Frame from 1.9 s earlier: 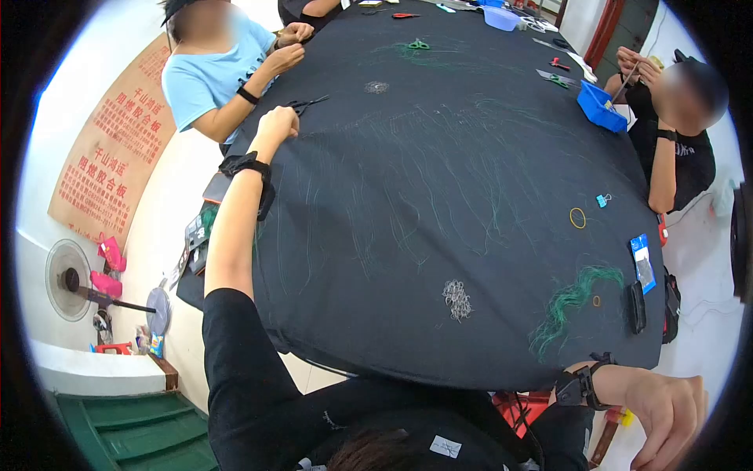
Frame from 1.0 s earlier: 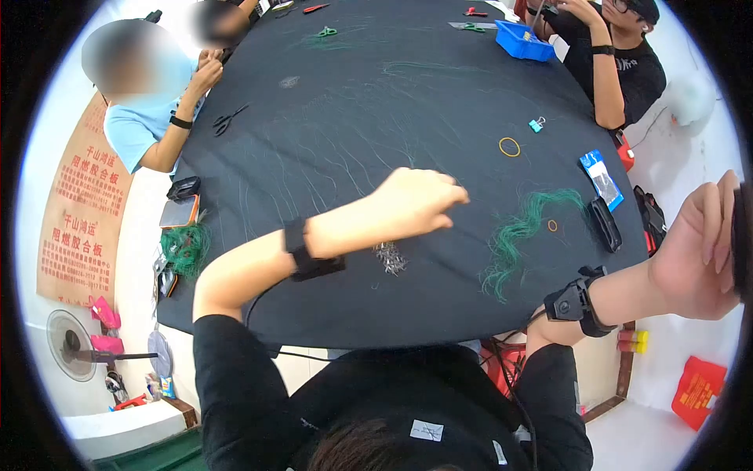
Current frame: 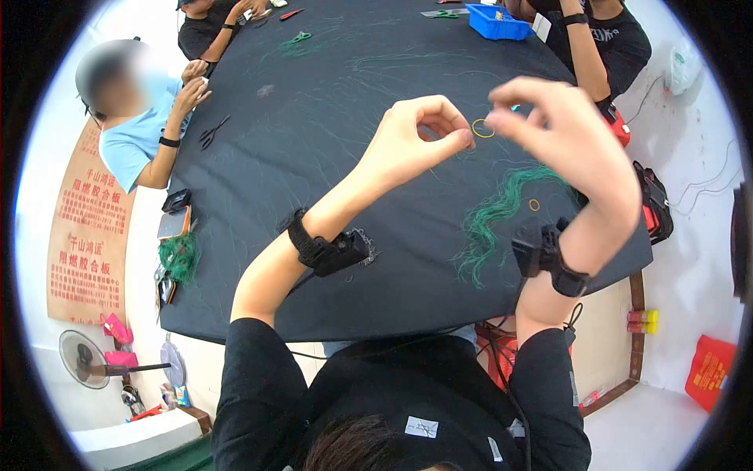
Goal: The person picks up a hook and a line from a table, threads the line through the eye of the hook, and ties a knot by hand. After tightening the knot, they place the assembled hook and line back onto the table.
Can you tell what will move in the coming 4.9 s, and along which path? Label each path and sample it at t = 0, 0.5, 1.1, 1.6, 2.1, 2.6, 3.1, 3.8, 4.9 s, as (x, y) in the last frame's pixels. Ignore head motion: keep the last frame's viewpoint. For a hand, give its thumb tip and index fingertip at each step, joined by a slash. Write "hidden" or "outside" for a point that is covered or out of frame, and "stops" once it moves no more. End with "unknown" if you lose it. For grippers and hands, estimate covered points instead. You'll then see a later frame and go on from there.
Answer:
green fishing line: (480, 139) (453, 159) (384, 212) (349, 226) (301, 268) (318, 193) (313, 166) (310, 174) (299, 189)
small metal fishing hook: hidden hidden (338, 298) (328, 282) (278, 215) (329, 188) (319, 165) (315, 178) (303, 192)
left hand: (468, 137)/(463, 134) (391, 296)/(387, 286) (334, 311)/(335, 297) (327, 317)/(328, 287) (263, 244)/(262, 215) (311, 211)/(312, 137) (235, 124)/(339, 133) (265, 154)/(329, 180) (194, 200)/(297, 147)
right hand: (499, 116)/(503, 104) (663, 48)/(651, 29) (412, 186)/(393, 178) (376, 207)/(361, 190) (340, 253)/(304, 224) (343, 205)/(321, 158) (337, 165)/(317, 136) (329, 175)/(317, 141) (307, 182)/(292, 167)

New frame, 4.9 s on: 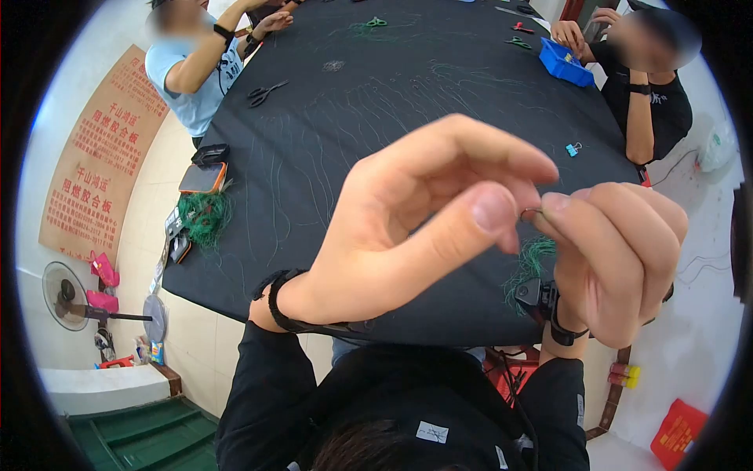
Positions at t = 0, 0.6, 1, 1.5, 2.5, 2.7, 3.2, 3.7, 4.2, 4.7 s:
green fishing line: (541, 213) (528, 202) (521, 204) (441, 170) (462, 91) (521, 159) (470, 145) (513, 189) (519, 244) (521, 241)
small metal fishing hook: (528, 213) (525, 199) (518, 199) hidden hidden hidden hidden (483, 186) (511, 239) (516, 243)
left hand: (521, 198)/(518, 162) (513, 197)/(494, 182) (501, 199)/(481, 182) (335, 59)/(364, 64) (415, 92)/(395, 95) (468, 149)/(451, 135) (403, 137)/(375, 117) (464, 172)/(452, 162) (503, 217)/(492, 202) (488, 240)/(500, 228)
right hand: (533, 205)/(567, 199) (512, 224)/(554, 192) (529, 215)/(561, 184) (507, 211)/(478, 245) (662, 144)/(637, 76) (605, 154)/(589, 85) (684, 167)/(672, 107) (644, 151)/(638, 95) (548, 237)/(575, 191) (543, 246)/(564, 214)

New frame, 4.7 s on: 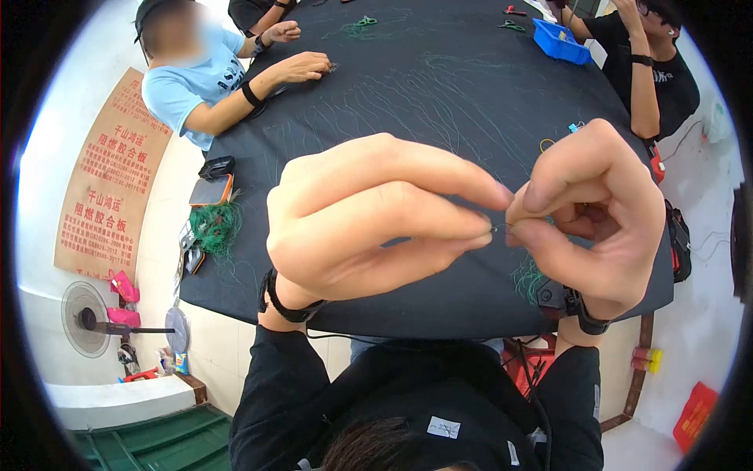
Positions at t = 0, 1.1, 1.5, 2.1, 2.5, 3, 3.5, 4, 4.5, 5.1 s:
green fishing line: (500, 226) (483, 222) (496, 225) (463, 215) (461, 219) (465, 215) (499, 213) (501, 214) (472, 202) (485, 215)
left hand: (467, 228)/(469, 214) (458, 210)/(436, 203) (463, 215)/(443, 210) (460, 226)/(414, 212) (450, 205)/(419, 191) (445, 214)/(427, 209) (454, 229)/(459, 224) (456, 220)/(460, 215) (433, 185)/(437, 183) (442, 204)/(447, 198)
right hand: (529, 230)/(544, 194) (515, 263)/(519, 238) (536, 249)/(535, 228) (433, 217)/(440, 214) (468, 290)/(475, 270) (441, 223)/(443, 208) (501, 171)/(502, 162) (515, 207)/(522, 190) (484, 245)/(482, 233) (496, 242)/(499, 226)

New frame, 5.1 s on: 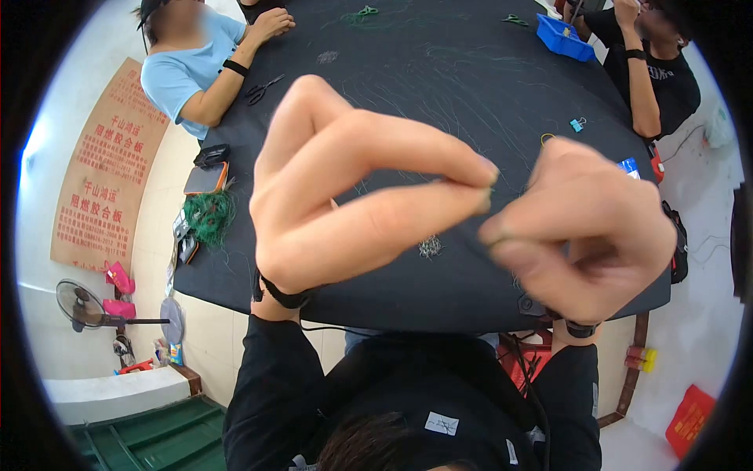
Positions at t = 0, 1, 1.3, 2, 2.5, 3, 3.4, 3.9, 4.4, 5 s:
green fishing line: (491, 203) (486, 206) (480, 177) (484, 129) (500, 146) (513, 183) (482, 170) (436, 95) (416, 70) (468, 148)
left hand: (443, 191)/(450, 183) (451, 209)/(437, 200) (446, 166)/(410, 139) (466, 169)/(438, 144) (480, 189)/(469, 173) (476, 167)/(455, 145) (473, 182)/(434, 144) (341, 82)/(335, 68) (129, 84)/(147, 63) (440, 143)/(433, 122)
right hand: (502, 232)/(507, 214) (442, 174)/(442, 151) (404, 159)/(409, 148) (533, 68)/(510, 65) (503, 78)/(505, 78) (568, 65)/(541, 32) (474, 198)/(521, 149) (551, 109)/(544, 88) (687, 101)/(686, 81) (497, 180)/(492, 152)

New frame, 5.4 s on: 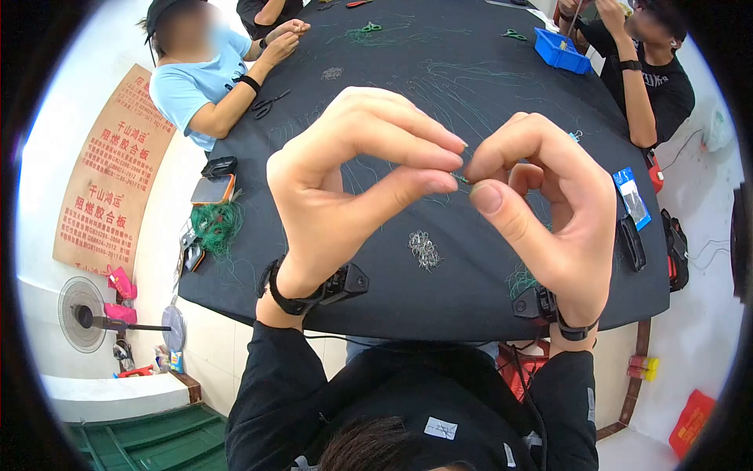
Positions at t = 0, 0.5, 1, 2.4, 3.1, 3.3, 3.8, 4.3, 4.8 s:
green fishing line: (464, 180) (474, 203) (466, 212) (489, 215) (475, 227) (466, 227) (368, 182) (251, 282) (252, 228)
small metal fishing hook: (458, 177) (459, 192) (459, 200) (471, 208) (459, 226) (461, 225) (349, 179) hidden hidden
left hand: (444, 184)/(432, 159) (466, 229)/(431, 157) (454, 221)/(438, 205) (448, 213)/(420, 178) (437, 224)/(421, 200) (429, 220)/(428, 198) (341, 184)/(321, 160) (219, 225)/(219, 227) (260, 136)/(259, 134)
right hand: (472, 197)/(484, 179) (487, 206)/(495, 192) (475, 204)/(497, 191) (493, 221)/(506, 206) (481, 247)/(488, 198) (477, 247)/(486, 207) (430, 282)/(442, 270) (340, 384)/(334, 378) (377, 364)/(368, 350)

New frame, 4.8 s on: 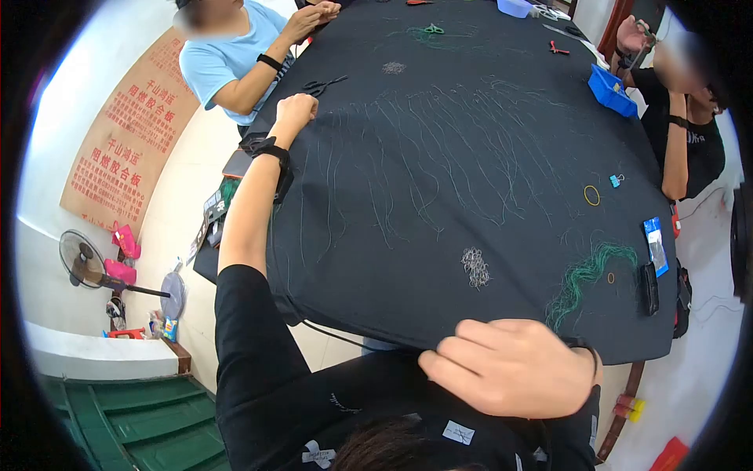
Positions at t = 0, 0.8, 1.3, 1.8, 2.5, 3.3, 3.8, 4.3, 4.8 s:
green fishing line: hidden hidden (582, 250) (597, 230) (672, 289) (670, 339) (667, 342) (657, 315) (601, 239)
small metal fishing hook: hidden hidden hidden hidden hidden hidden (477, 280) (466, 285) (595, 238)
left hand: (310, 117)/(310, 115) (543, 258)/(556, 249) (577, 247)/(577, 240) (584, 225)/(580, 219) (449, 327)/(455, 321) (456, 317)/(485, 304) (457, 305)/(478, 286) (455, 283)/(456, 281) (584, 232)/(575, 223)
right hand: (456, 383)/(453, 371) (712, 239)/(705, 216) (723, 263)/(718, 240) (620, 224)/(614, 226) (688, 266)/(689, 248) (703, 318)/(701, 292) (693, 313)/(698, 295) (657, 318)/(666, 305) (603, 248)/(624, 225)

